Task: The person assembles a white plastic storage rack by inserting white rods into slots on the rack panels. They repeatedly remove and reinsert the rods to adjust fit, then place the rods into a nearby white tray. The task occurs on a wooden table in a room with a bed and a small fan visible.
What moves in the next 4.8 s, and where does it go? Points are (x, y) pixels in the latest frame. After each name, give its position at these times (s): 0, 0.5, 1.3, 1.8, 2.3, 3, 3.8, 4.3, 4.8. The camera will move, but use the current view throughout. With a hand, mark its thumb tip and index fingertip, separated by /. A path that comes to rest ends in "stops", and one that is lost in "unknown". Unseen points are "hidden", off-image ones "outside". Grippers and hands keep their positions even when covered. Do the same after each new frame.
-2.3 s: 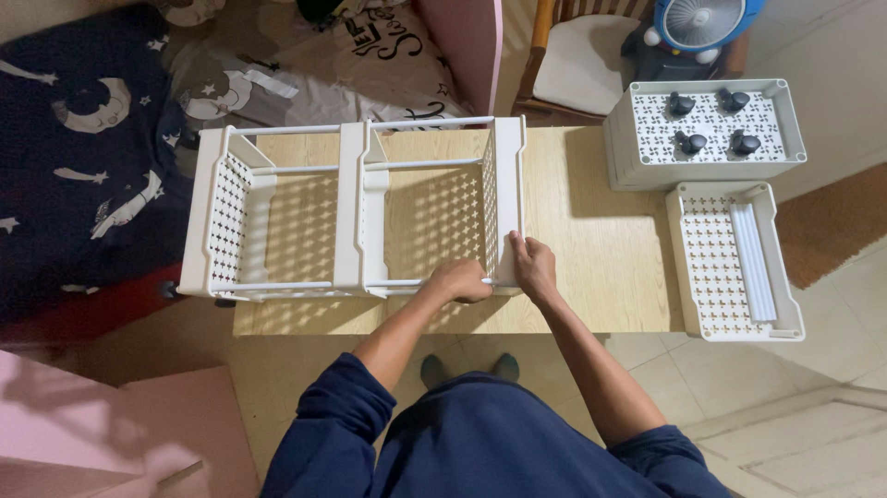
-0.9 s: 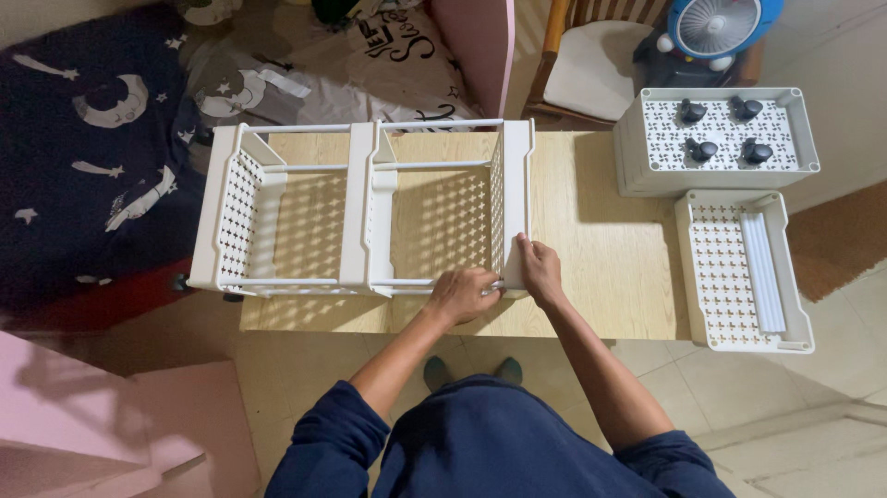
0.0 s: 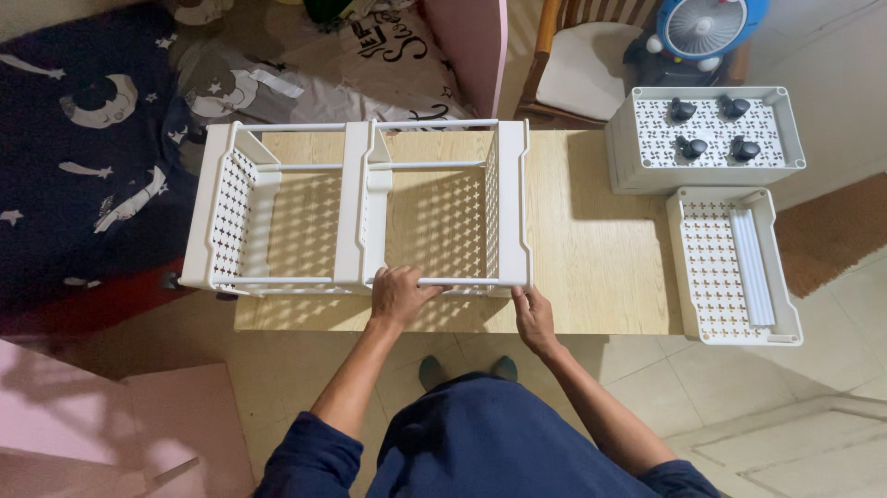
white plastic rack frame with rods: (349, 210) (337, 216) (324, 251) (330, 216) (335, 203) (340, 194) stops
white perforated plastic basket tray: (507, 206) (513, 209) (527, 239) (523, 203) (516, 191) stops
left hand: (443, 293)/(420, 290) (451, 259)/(412, 261) (454, 201)/(402, 202) (449, 153)/(412, 156) (476, 235)/(468, 229) (484, 230)/(482, 242) (498, 211)/(489, 224) (485, 235)/(487, 240) (494, 228)/(494, 225)
right hand: (516, 288)/(512, 288) (528, 286)/(519, 287) (554, 250)/(540, 276) (545, 197)/(533, 219) (538, 167)/(528, 187) (540, 179)/(532, 204) (541, 178)/(529, 202) (537, 177)/(530, 207) (543, 176)/(529, 198)

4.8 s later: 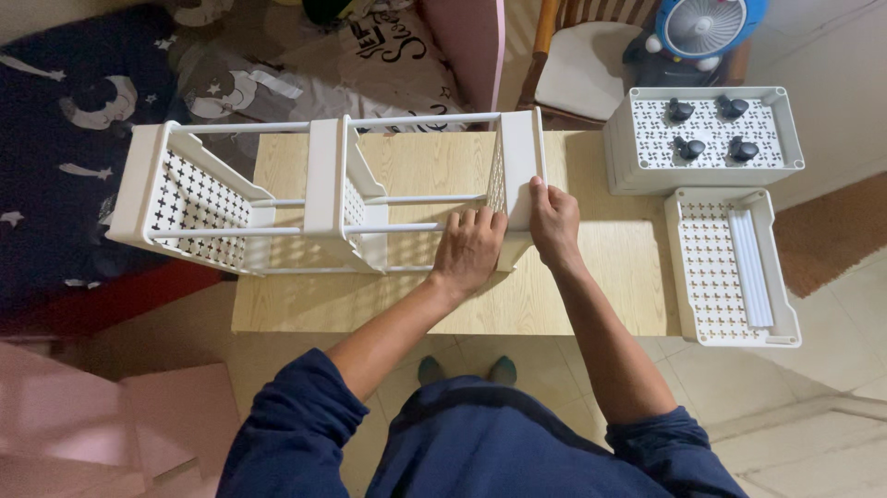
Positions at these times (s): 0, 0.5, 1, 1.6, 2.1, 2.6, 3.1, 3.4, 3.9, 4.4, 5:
white plastic rack frame with rods: (330, 196) (327, 196) (328, 198) (325, 197) (328, 198) (326, 198) (327, 201) (327, 198) (320, 196) (317, 197) (305, 210)
white perforated plastic basket tray: (516, 188) (515, 186) (515, 187) (514, 187) (516, 187) (515, 188) (517, 190) (516, 189) (524, 191) (530, 191) (535, 224)
left hand: (491, 230)/(490, 227) (480, 232)/(483, 242) (487, 235)/(492, 220) (479, 238)/(477, 244) (491, 226)/(485, 229) (481, 235)/(482, 242) (494, 223)/(492, 230) (484, 235)/(484, 245) (484, 230)/(483, 224) (506, 234)/(486, 223) (542, 151)/(533, 158)
right hand: (540, 177)/(526, 199) (537, 178)/(525, 203) (537, 177)/(524, 197) (535, 179)/(524, 203) (538, 178)/(524, 196) (537, 179)/(526, 202) (540, 180)/(526, 196) (539, 179)/(529, 199) (556, 182)/(540, 199) (564, 189)/(548, 210) (562, 253)/(551, 274)

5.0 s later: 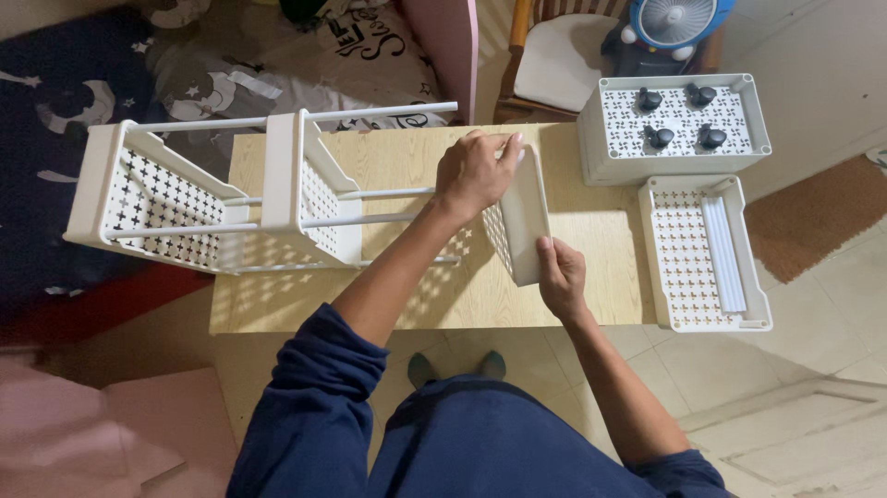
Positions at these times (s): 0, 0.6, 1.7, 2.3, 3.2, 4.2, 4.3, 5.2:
white perforated plastic basket tray: (517, 212) (524, 198) (556, 249) (553, 272) (605, 279) (728, 271) stops
left hand: (521, 137)/(513, 145) (535, 167)/(522, 170) (512, 248)/(510, 223) (512, 276)/(504, 251) (566, 283)/(559, 255) (698, 272)/(689, 247) (694, 273)/(684, 248) (694, 271)/(682, 248)
right hand: (545, 240)/(535, 262) (566, 243)/(544, 235) (613, 286)/(615, 260) (610, 266)/(610, 250) (662, 275)/(665, 261) (794, 267)/(794, 255) (791, 267)/(792, 255) (797, 266)/(787, 260)

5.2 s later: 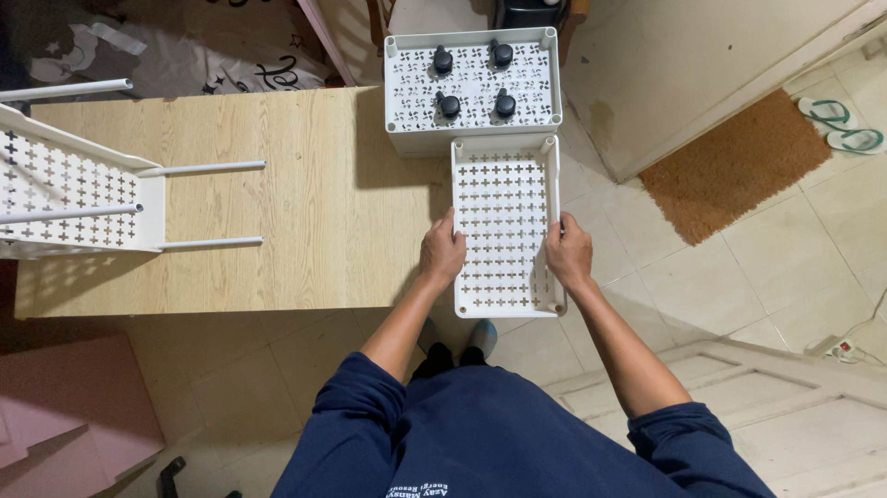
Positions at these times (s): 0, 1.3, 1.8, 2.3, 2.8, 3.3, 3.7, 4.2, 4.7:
white plastic rack frame with rods: (50, 184) (50, 184) (50, 184) (50, 184) (50, 184) (50, 184) (50, 184) (48, 180) (77, 177)
left hand: (459, 232)/(452, 208) (458, 247)/(444, 220) (388, 269)/(387, 254) (278, 275)/(278, 261) (223, 269)/(214, 247) (64, 261)/(32, 237) (17, 235)/outside (36, 227)/(13, 211) (58, 229)/(34, 212)
right hand: (555, 222)/(556, 215) (549, 230)/(563, 214) (482, 247)/(491, 230) (384, 248)/(396, 233) (305, 242)/(309, 220) (170, 239)/(165, 208) (90, 217)/(96, 190) (94, 206)/(115, 200) (137, 209)/(156, 206)

